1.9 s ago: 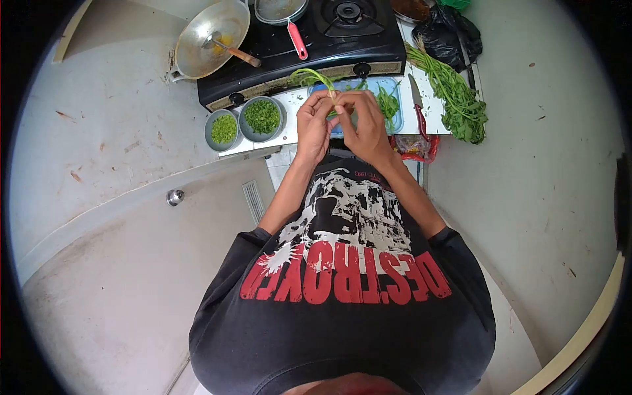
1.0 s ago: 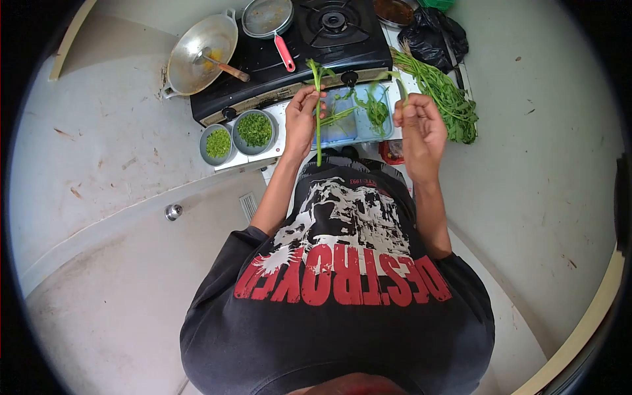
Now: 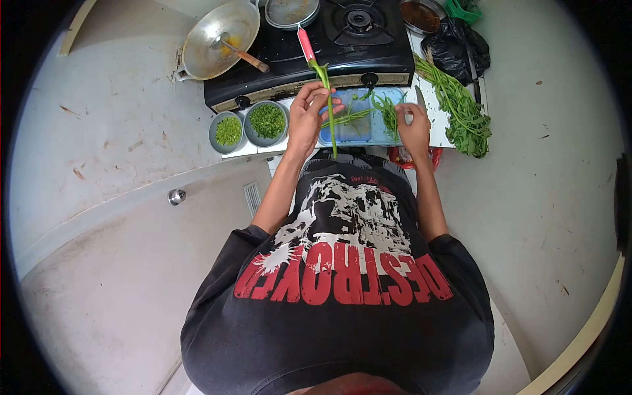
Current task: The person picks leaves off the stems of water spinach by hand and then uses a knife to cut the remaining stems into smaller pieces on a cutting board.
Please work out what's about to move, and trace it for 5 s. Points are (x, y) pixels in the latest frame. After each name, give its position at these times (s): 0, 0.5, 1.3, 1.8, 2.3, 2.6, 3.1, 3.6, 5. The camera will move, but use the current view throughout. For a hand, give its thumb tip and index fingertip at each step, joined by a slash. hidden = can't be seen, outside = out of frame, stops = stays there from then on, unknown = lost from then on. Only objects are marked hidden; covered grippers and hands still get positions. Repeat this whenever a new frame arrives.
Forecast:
thick water spinach stalk: (330, 109) (350, 104) (355, 123) (344, 126) (310, 125) (311, 117) (348, 109) (342, 125) (319, 116)
left hand: (326, 92)/(329, 86) (351, 102)/(350, 88) (342, 95)/(346, 94) (315, 91)/(320, 89) (297, 95)/(301, 88) (303, 93)/(309, 92) (347, 111)/(348, 107) (336, 105)/(341, 103) (310, 100)/(313, 92)
right hand: (397, 109)/(399, 108) (355, 98)/(354, 94) (357, 115)/(360, 109) (354, 127)/(356, 122) (402, 118)/(402, 116) (388, 121)/(391, 118) (356, 108)/(356, 107) (350, 117)/(352, 112) (397, 131)/(405, 129)

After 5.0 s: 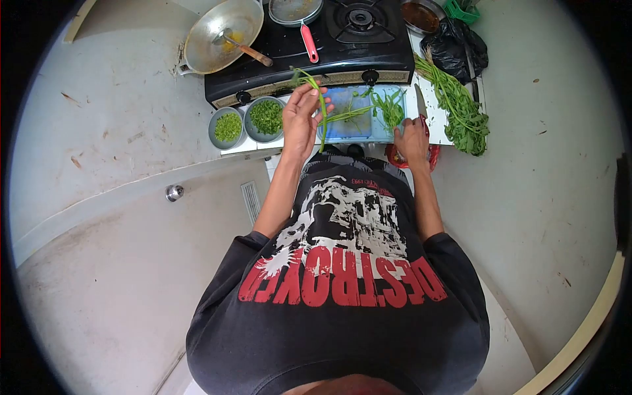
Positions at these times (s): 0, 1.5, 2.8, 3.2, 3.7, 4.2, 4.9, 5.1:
thick water spinach stalk: (323, 109) (331, 114) (339, 111) (349, 115) (350, 127) (351, 129) (349, 115) (351, 116)
left hand: (315, 92)/(317, 84) (323, 91)/(332, 87) (341, 102)/(344, 97) (352, 108)/(353, 99) (343, 105)/(346, 97) (342, 108)/(344, 100) (350, 120)/(349, 105) (352, 118)/(352, 103)
right hand: (397, 127)/(405, 125) (368, 117)/(374, 116) (374, 102)/(370, 99) (365, 96)/(360, 94) (359, 114)/(356, 106) (356, 116)/(354, 108) (367, 112)/(364, 109) (367, 116)/(366, 113)

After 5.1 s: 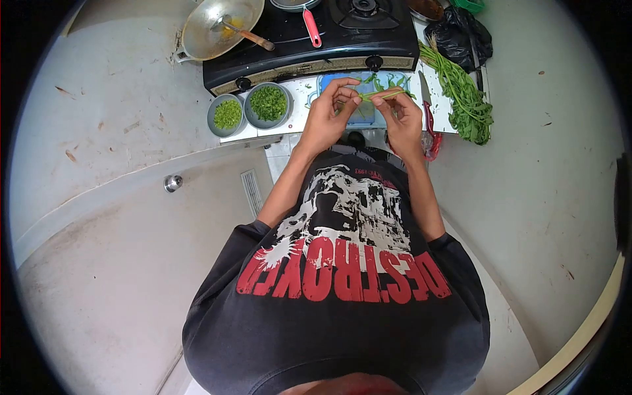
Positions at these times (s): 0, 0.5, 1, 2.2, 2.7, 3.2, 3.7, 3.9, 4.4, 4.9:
thick water spinach stalk: (357, 100) (301, 110) (320, 107) (337, 97) (345, 92) (348, 96) hidden hidden hidden hidden
thin water spinach sprig: hidden hidden hidden hidden (364, 101) (364, 83) (350, 102) (347, 108) (345, 113) (357, 94)
left hand: (358, 102)/(358, 86) (300, 90)/(299, 79) (289, 84)/(292, 75) (309, 104)/(305, 100) (327, 109)/(325, 97) (332, 107)/(333, 94) (346, 101)/(352, 96) (344, 110)/(348, 101) (338, 107)/(341, 98) (353, 96)/(352, 87)
right hand: (375, 100)/(373, 97) (419, 94)/(414, 101) (399, 118)/(405, 118) (367, 90)/(367, 82) (363, 111)/(366, 108) (370, 84)/(368, 82) (353, 112)/(356, 111) (348, 114)/(352, 114) (347, 112)/(350, 111) (396, 106)/(395, 105)

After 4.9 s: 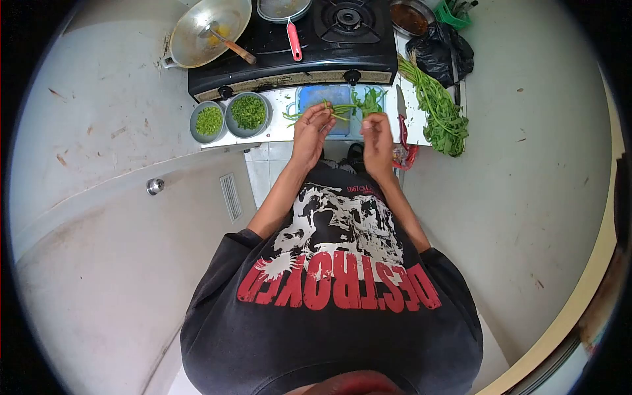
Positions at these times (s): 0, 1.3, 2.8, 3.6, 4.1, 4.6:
thin water spinach sprig: (331, 111) (327, 96) (319, 103) (309, 109) (324, 110) (330, 113)
left hand: (327, 112)/(327, 103) (321, 104)/(327, 107) (315, 98)/(319, 100) (308, 102)/(316, 104) (322, 116)/(326, 118) (320, 118)/(324, 114)
right hand: (366, 123)/(366, 122) (332, 99)/(329, 94) (341, 125)/(365, 109) (370, 117)/(379, 106) (328, 111)/(327, 109) (336, 112)/(334, 110)

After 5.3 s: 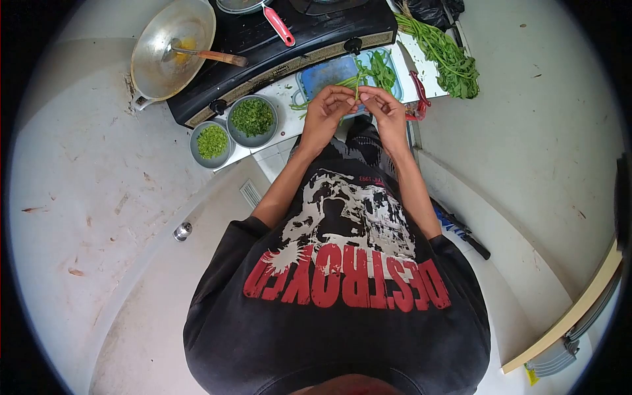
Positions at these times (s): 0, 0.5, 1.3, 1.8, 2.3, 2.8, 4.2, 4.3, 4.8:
thin water spinach sprig: (357, 94) (346, 105) (326, 105) (325, 103) (343, 99) (347, 100) (336, 97) stops
left hand: (353, 101)/(352, 93) (347, 102)/(347, 98) (322, 100)/(324, 98) (321, 100)/(324, 97) (340, 102)/(343, 100) (346, 104)/(342, 98) (317, 98)/(318, 97) (318, 106)/(318, 106) (315, 108)/(310, 97)
right hand: (362, 96)/(358, 90) (354, 104)/(369, 84) (386, 98)/(406, 87) (398, 84)/(400, 66) (350, 97)/(346, 91) (351, 101)/(351, 98) (355, 99)/(353, 94) (356, 101)/(353, 96) (357, 97)/(357, 87)

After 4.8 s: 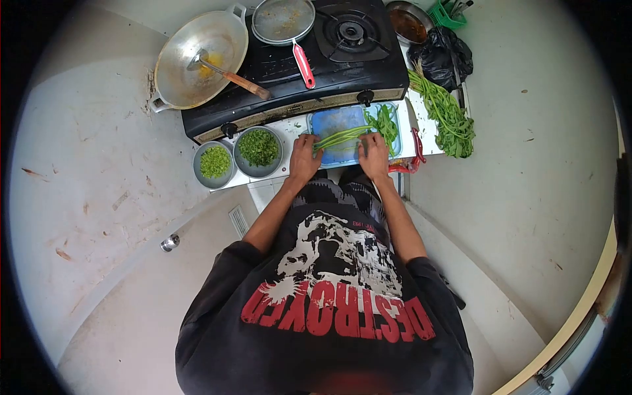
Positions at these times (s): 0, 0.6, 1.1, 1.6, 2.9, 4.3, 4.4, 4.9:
bunch of stripped water spinach stems: (341, 136) (339, 137) (337, 125) (343, 123) (339, 116) stops
red-handled knife: (414, 128) (414, 128) (414, 128) (414, 128) (417, 130) (416, 158) (410, 165) (359, 176)
left hand: (319, 151)/(317, 140) (322, 149)/(325, 140) (324, 130)/(325, 121) (328, 135)/(329, 121) (336, 137)/(338, 133) (332, 145)/(332, 139) (329, 149)/(330, 144) (330, 152)/(329, 147)
right hand: (360, 147)/(361, 137) (358, 140)/(354, 130) (356, 123)/(354, 114) (356, 136)/(357, 126) (411, 150)/(423, 143) (409, 168)/(406, 161) (398, 174)/(397, 170) (359, 188)/(366, 189)

